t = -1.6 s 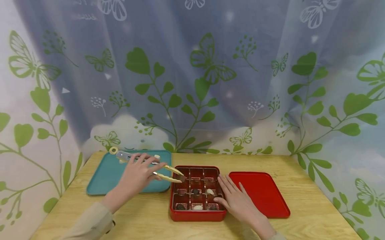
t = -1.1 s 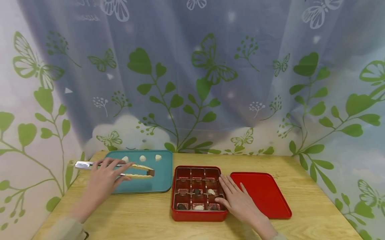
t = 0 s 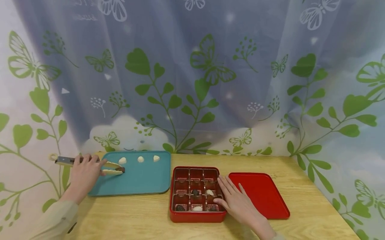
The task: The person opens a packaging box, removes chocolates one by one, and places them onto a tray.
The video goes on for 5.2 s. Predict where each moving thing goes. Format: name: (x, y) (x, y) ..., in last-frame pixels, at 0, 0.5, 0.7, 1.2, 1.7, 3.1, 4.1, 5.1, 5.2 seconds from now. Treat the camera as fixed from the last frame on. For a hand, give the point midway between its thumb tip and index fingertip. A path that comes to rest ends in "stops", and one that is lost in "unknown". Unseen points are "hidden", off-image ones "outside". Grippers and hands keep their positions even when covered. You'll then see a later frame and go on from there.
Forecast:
metal tongs with cream tips: (87, 164) (87, 169) (97, 171) (130, 168) (163, 164) (197, 164) (172, 167) (117, 164) (110, 165)
dark heart-shaped chocolate: (195, 193) (195, 193) (195, 193) (195, 193) (195, 193) hidden (200, 185) (156, 166) (151, 167)
left hand: (109, 164) (115, 165) (124, 166) (154, 167) (182, 168) (197, 171) (187, 172) (140, 163) (135, 163)

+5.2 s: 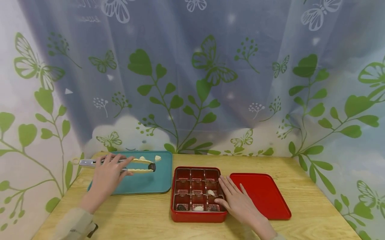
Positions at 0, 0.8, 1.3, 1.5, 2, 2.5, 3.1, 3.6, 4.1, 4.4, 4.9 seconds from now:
metal tongs with cream tips: (112, 164) (105, 160) (109, 159) (111, 161) (120, 163) (147, 163) (184, 161) (203, 163) (211, 166) (212, 168) (206, 168)
dark heart-shaped chocolate: (152, 167) (138, 167) (141, 167) stops
left hand: (136, 162) (127, 159) (131, 159) (132, 160) (144, 161) (168, 163) (198, 166) (211, 166) (214, 171) stops

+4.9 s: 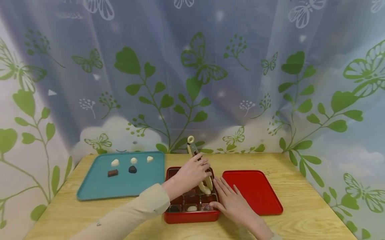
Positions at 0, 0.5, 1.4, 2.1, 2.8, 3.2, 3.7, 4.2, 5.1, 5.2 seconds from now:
metal tongs with cream tips: (199, 167) (175, 161) (125, 162) (119, 160) (115, 164) (115, 172) (131, 180) (149, 179) (172, 182) (171, 183)
white oval chocolate: (206, 191) (203, 177) (160, 168) (148, 167) stops
left hand: (205, 171) (190, 165) (146, 161) (143, 159) (139, 162) (140, 170) (154, 181) (165, 185) (176, 188) (176, 188)

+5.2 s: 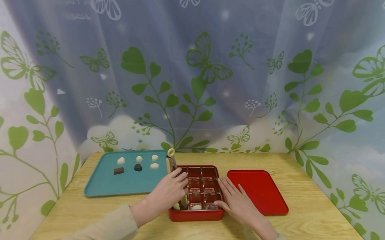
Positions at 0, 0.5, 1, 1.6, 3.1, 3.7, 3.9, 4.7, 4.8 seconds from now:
metal tongs with cream tips: (176, 181) (168, 181) (156, 180) (137, 181) (76, 177) (80, 180) (89, 180) (136, 174) (143, 174)
dark oval chocolate: (180, 206) (180, 205) (182, 200) (176, 190) (115, 183) stops
left hand: (181, 187) (178, 185) (171, 185) (158, 182) (104, 175) (112, 175) (120, 175) (160, 176) (165, 177)

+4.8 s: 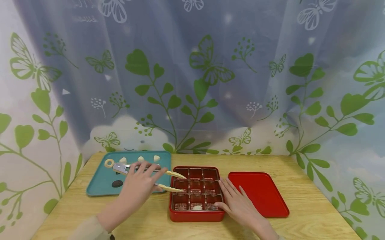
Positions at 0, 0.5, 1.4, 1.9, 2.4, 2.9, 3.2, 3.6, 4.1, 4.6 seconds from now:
metal tongs with cream tips: (145, 174) (173, 177) (194, 179) (194, 181) (196, 180) (202, 181) (205, 183) (198, 179) (197, 182) (180, 172)
white oval chocolate: (197, 208) (197, 208) (197, 208) (197, 208) (197, 208) (197, 205) (198, 205) (198, 206) (198, 205) (200, 199)
left hand: (167, 177) (187, 185) (199, 185) (199, 185) (200, 187) (203, 189) (204, 193) (202, 186) (199, 187) (189, 180)

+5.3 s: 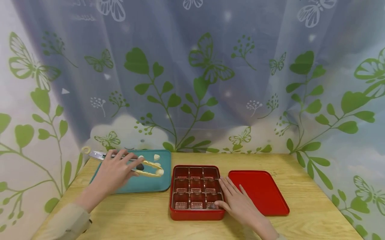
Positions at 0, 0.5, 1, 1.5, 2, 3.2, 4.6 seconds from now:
metal tongs with cream tips: (123, 162) (106, 167) (106, 169) (134, 172) (173, 171) (214, 180) (159, 166)
white oval chocolate: (159, 172) (138, 178) (139, 180) (139, 180) (139, 180) (139, 180) hidden
brown chocolate piece: (212, 206) (212, 206) (212, 206) (212, 206) (212, 206) hidden (194, 182)
left hand: (145, 164) (129, 169) (131, 170) (157, 173) (190, 176) (217, 187) (177, 170)

